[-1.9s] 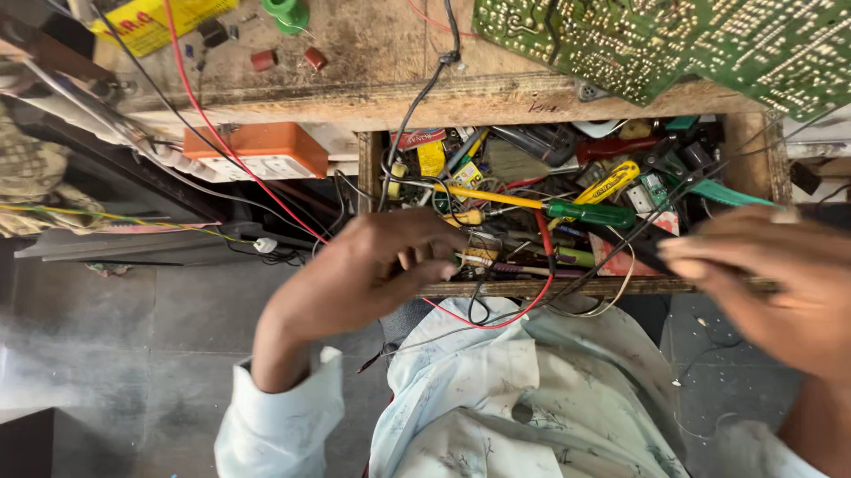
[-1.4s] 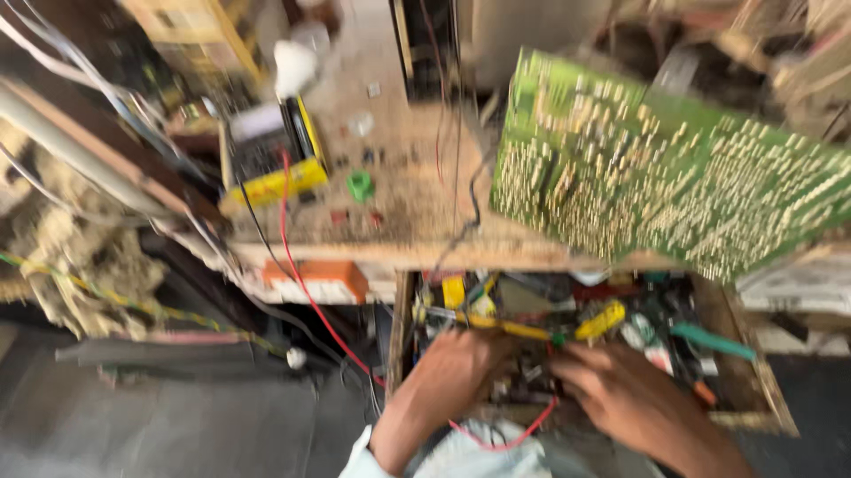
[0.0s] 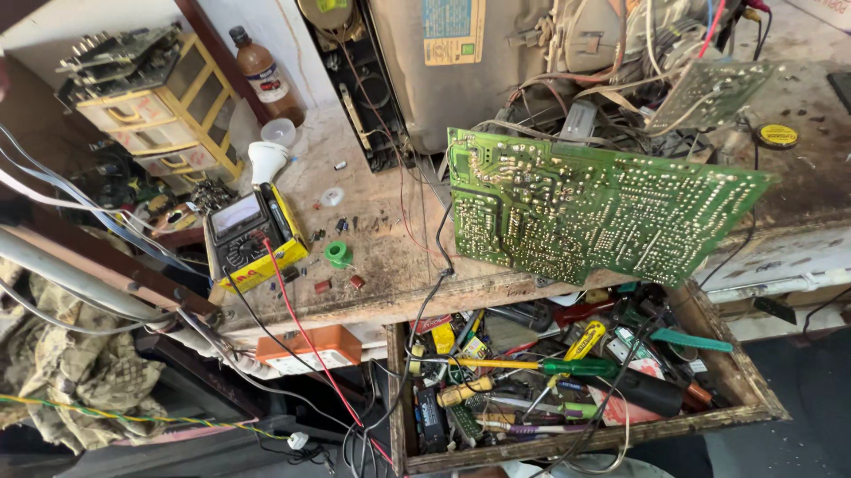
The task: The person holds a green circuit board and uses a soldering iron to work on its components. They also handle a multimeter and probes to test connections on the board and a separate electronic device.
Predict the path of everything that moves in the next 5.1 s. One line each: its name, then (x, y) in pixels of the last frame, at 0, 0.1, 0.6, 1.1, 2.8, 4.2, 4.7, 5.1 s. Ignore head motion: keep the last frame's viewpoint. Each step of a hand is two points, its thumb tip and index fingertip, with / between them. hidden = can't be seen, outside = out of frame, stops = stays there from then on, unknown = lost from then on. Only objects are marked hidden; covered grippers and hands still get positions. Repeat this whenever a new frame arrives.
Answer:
red multimeter probe: hidden hidden (634, 265) (621, 246) (587, 213) (627, 237) (622, 203) (610, 235)
grey multimeter probe with black lead: hidden hidden (438, 268) (489, 238) (508, 224) (489, 230) (495, 223) (434, 224)
left hand: (27, 452)/(38, 425) (14, 463)/(18, 435) (487, 236)/(480, 207) (526, 217)/(529, 192) (534, 217)/(539, 184) (531, 224)/(537, 193) (529, 223)/(540, 191) (484, 205)/(480, 179)
right hand: (540, 408)/(529, 379) (594, 407)/(580, 373) (606, 234)/(604, 211) (592, 220)/(585, 206) (565, 217)/(561, 205) (606, 215)/(600, 194) (598, 215)/(594, 200) (592, 207)/(585, 192)

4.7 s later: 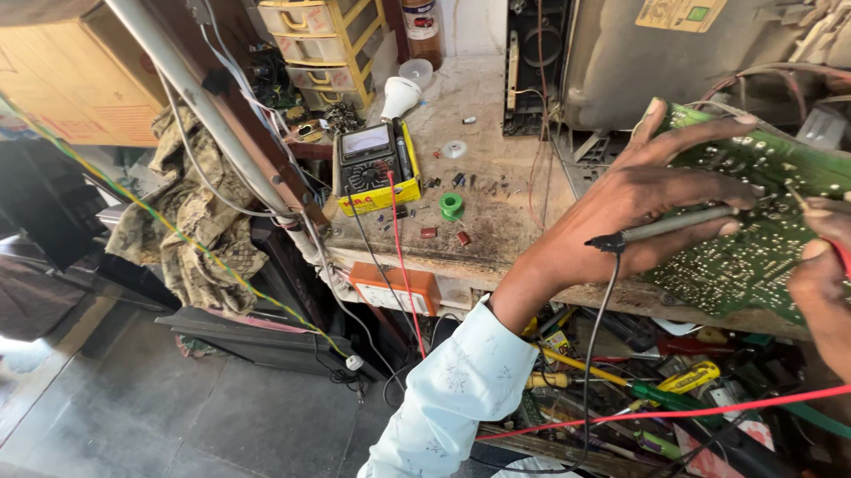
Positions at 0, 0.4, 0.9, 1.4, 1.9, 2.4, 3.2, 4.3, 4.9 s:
red multimeter probe: (835, 246) outside (796, 249) (790, 246) (787, 235) (795, 235) (769, 215) (773, 208) (783, 365)
grey multimeter probe with black lead: (672, 224) (607, 205) (600, 191) (602, 192) (614, 186) (612, 193) (627, 195) (616, 189) (609, 349)
left hand: (719, 234)/(751, 202) (686, 198)/(690, 169) (661, 183)/(664, 148) (664, 185)/(670, 149) (667, 181)/(666, 155) (673, 186)/(670, 162) (685, 194)/(687, 161) (673, 186)/(670, 156) (612, 340)/(646, 324)
right hand: (783, 252)/(785, 234) (826, 238)/(830, 217) (759, 213)/(767, 185) (762, 205)/(759, 172) (757, 204)/(762, 181) (772, 204)/(778, 189) (734, 191)/(743, 167) (749, 188)/(761, 173) (752, 328)/(766, 318)

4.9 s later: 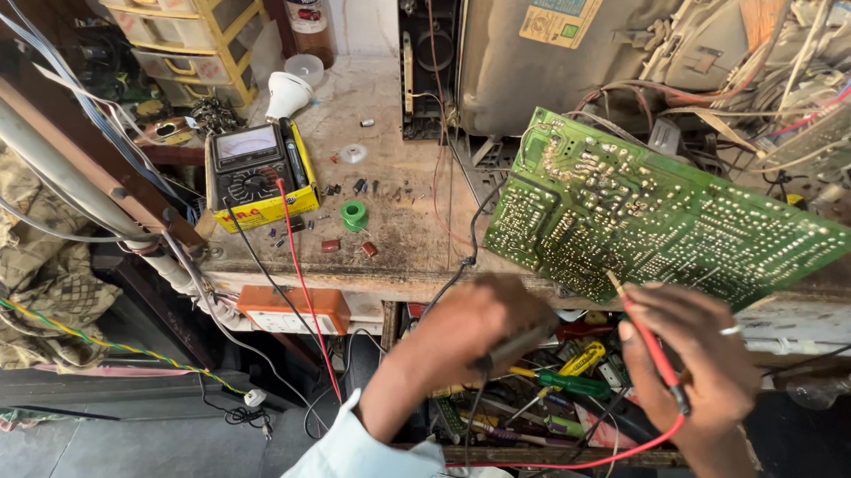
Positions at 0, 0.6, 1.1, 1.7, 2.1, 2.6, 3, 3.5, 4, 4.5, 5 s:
large green circuit board: (645, 223) (645, 223) (645, 223) (669, 244) (665, 252) (682, 255) (682, 297) (652, 296) (649, 295) (640, 293) (626, 314)
red multimeter probe: (652, 345) (606, 402) (597, 384) stops
grey multimeter probe with black lead: (516, 347) (519, 377) (513, 391) (513, 391) (513, 391) (513, 391) hidden hidden hidden hidden hidden
left hand: (517, 339)/(545, 321) (499, 380)/(543, 371) (543, 261)/(553, 249) (683, 169)/(657, 142) (540, 174)/(637, 121) (530, 172)/(634, 113) (562, 295)/(616, 258) (562, 354)/(598, 333) (615, 330)/(640, 295) (620, 308)/(670, 273) (636, 329)/(660, 304)
right hand: (627, 316)/(637, 306) (591, 416)/(578, 365) (686, 365)/(680, 339) (742, 315)/(762, 292) (732, 320)/(747, 302) (753, 335)/(762, 322) (733, 321)/(757, 309) (730, 306)/(749, 314) (714, 306)/(736, 303) (689, 310)/(727, 311) (719, 313)/(728, 315)

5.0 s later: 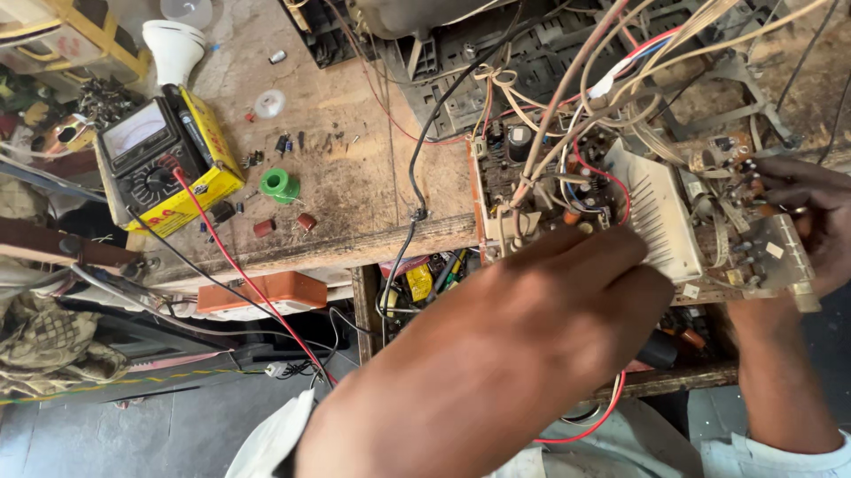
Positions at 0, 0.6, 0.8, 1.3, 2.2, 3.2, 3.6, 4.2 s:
large green circuit board: (638, 219) (637, 213) (640, 212) (645, 216) (652, 218) (605, 221) (600, 209) (621, 197)
left hand: (602, 325)/(640, 280) (592, 264)/(603, 261) (585, 260)/(597, 253) (594, 259)/(602, 250) (575, 345)/(633, 300) (547, 408)/(568, 388) (526, 344)/(516, 338) (486, 291)/(478, 271)
right hand: (769, 199)/(783, 197) (757, 189)/(771, 192) (757, 192)/(770, 188) (767, 190)/(781, 194) (774, 191)/(783, 187) (735, 196)/(740, 201) (768, 207)/(768, 187) (760, 246)/(814, 175)

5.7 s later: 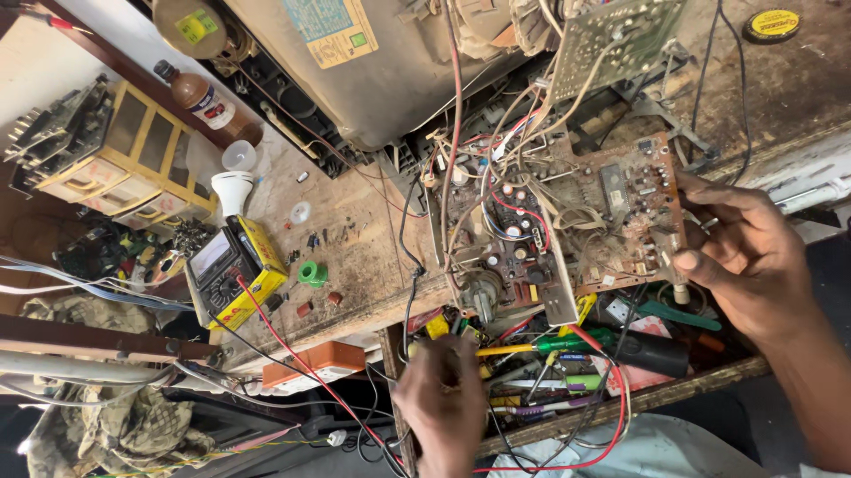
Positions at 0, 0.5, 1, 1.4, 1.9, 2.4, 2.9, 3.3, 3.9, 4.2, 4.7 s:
left hand: (463, 329)/(459, 337) (555, 338)/(513, 274) (562, 340)/(514, 266) (568, 341)/(512, 261) (549, 339)/(520, 285) (539, 343)/(530, 319) (532, 342)/(526, 326) (531, 345)/(529, 333) (540, 342)/(538, 325) (536, 336)/(535, 311) (527, 341)/(532, 281)
right hand: (685, 260)/(700, 206) (683, 257)/(697, 205) (680, 256)/(693, 203) (678, 252)/(689, 200) (671, 249)/(682, 204) (668, 249)/(676, 200) (675, 253)/(684, 203) (681, 256)/(687, 206) (676, 254)/(682, 210) (676, 248)/(680, 204) (678, 249)/(684, 201)

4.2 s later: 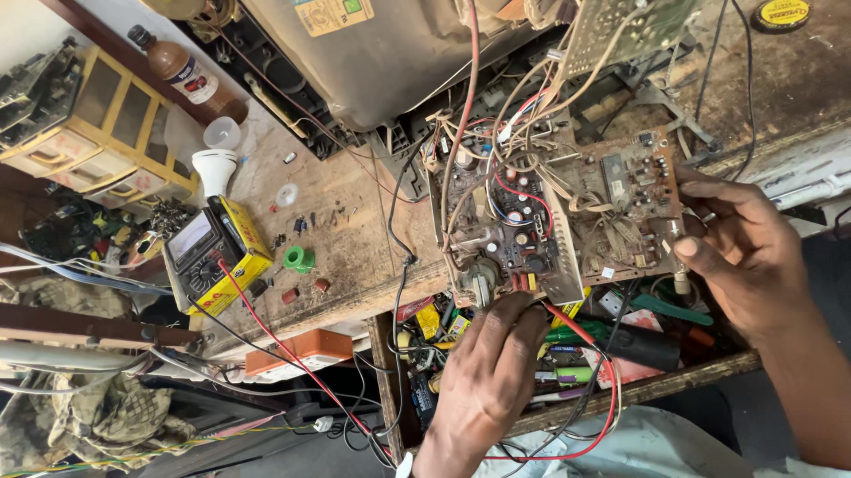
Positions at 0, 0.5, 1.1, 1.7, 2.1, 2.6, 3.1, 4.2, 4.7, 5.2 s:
large green circuit board: (558, 215) (559, 214) (557, 216) (553, 222) (545, 244) (484, 238) (509, 201) (500, 207) (494, 206) (494, 199)
left hand: (537, 333)/(538, 308) (526, 337)/(535, 275) (528, 330)/(541, 256) (512, 311)/(535, 244) (475, 311)/(555, 255) (377, 274)/(434, 49) (404, 211)/(463, 65) (408, 204)/(496, 65) (413, 214)/(487, 27) (422, 184)/(478, 46)
right hand: (685, 243)/(690, 196) (686, 244)/(694, 194) (678, 243)/(690, 197) (680, 247)/(690, 189) (710, 238)/(686, 211) (674, 229)/(661, 216) (691, 155)/(665, 200) outside outside outside

